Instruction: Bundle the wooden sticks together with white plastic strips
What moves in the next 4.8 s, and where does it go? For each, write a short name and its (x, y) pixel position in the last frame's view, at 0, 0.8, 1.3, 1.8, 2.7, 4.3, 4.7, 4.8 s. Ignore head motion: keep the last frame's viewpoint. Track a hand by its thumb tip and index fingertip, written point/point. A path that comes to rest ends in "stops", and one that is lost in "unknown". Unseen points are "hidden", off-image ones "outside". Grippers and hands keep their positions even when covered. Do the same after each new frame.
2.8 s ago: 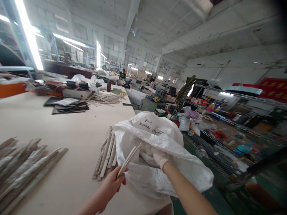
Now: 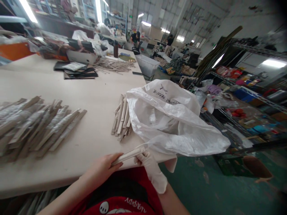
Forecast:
flat wooden stick bundle: (122, 158) (125, 160) (103, 148) (84, 138) stops
flat wooden stick bundle: (119, 158) (115, 160) (114, 150) (112, 141) (137, 156) (112, 150) (81, 130) (81, 130)
white plastic strips: (143, 149) (130, 156) (155, 136) (157, 132) (153, 142) (130, 154) (163, 128) (164, 127)
left hand: (122, 163)/(124, 157) (118, 161)/(118, 166) unknown
right hand: (136, 152)/(135, 157) (129, 152)/(120, 165) (157, 133)/(152, 135) (158, 132)/(160, 138) (154, 137)/(151, 139) (133, 148)/(125, 149) (165, 126)/(157, 132) (163, 124)/(159, 130)

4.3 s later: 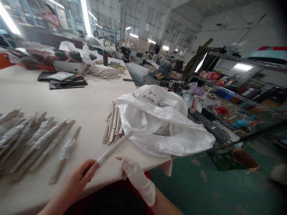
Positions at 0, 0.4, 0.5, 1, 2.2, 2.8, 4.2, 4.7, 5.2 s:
flat wooden stick bundle: (102, 159) (67, 142) (67, 142) (67, 142) (67, 142) (67, 142) hidden hidden hidden
handful of flat wooden sticks: hidden hidden hidden hidden (102, 153) (100, 159) hidden (108, 170) (113, 159)
white plastic strips: (123, 162) (155, 132) (156, 130) (148, 146) (142, 142) (145, 141) (156, 137) (141, 148) (132, 145)
left hand: (96, 165)/(96, 168) (89, 145)/(87, 140) (104, 145)/(105, 141) (143, 149)/(141, 150) (109, 149)/(105, 153) (99, 172)/(93, 175) unknown
right hand: (126, 156)/(117, 157) (156, 130)/(149, 136) (155, 128)/(151, 134) (146, 146)/(145, 151) (145, 139)/(142, 144) (148, 138)/(146, 143) (157, 137)/(157, 135) (139, 150)/(140, 154) (131, 148)/(131, 150)

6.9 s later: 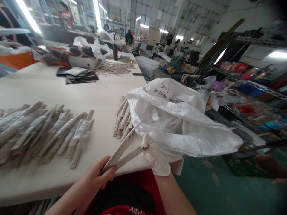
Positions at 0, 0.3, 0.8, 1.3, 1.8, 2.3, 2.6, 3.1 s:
handful of flat wooden sticks: (112, 164) (111, 162) (109, 156) (104, 160) (110, 160) (64, 141) (97, 161) (110, 171)
white plastic strips: (145, 141) (143, 142) (130, 150) (126, 153) (122, 157) (138, 145) (141, 145) (149, 141)
left hand: (117, 167)/(113, 174) (119, 164)/(115, 171) (113, 157)/(115, 156) (107, 164)/(104, 169) (114, 163)/(110, 169) (75, 143)/(73, 150) (103, 161)/(106, 158) (111, 179)/(105, 191)
right hand: (146, 135)/(145, 141) (144, 137)/(144, 139) (126, 149)/(127, 151) unknown

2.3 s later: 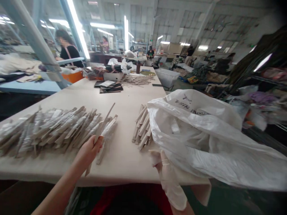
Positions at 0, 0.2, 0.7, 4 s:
handful of flat wooden sticks: (99, 136) (120, 158) (131, 170) (150, 162)
white plastic strips: (157, 152) (161, 152) (169, 149) (167, 164)
left hand: (105, 139)/(103, 145) (125, 159)/(126, 158) (131, 178)/(125, 189) (166, 157)/(161, 159)
right hand: (161, 150)/(154, 151) (162, 149)/(158, 153) (171, 144)/(169, 150) (173, 151)/(168, 148)

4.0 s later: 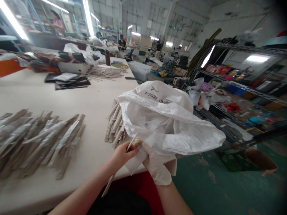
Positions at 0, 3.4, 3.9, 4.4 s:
handful of flat wooden sticks: hidden (99, 104) (115, 136) (129, 139)
white plastic strips: (138, 156) hidden (132, 144) (133, 155)
left hand: (137, 151)/(133, 153) (99, 120)/(97, 114) (118, 147)/(116, 148) (130, 156)/(128, 153)

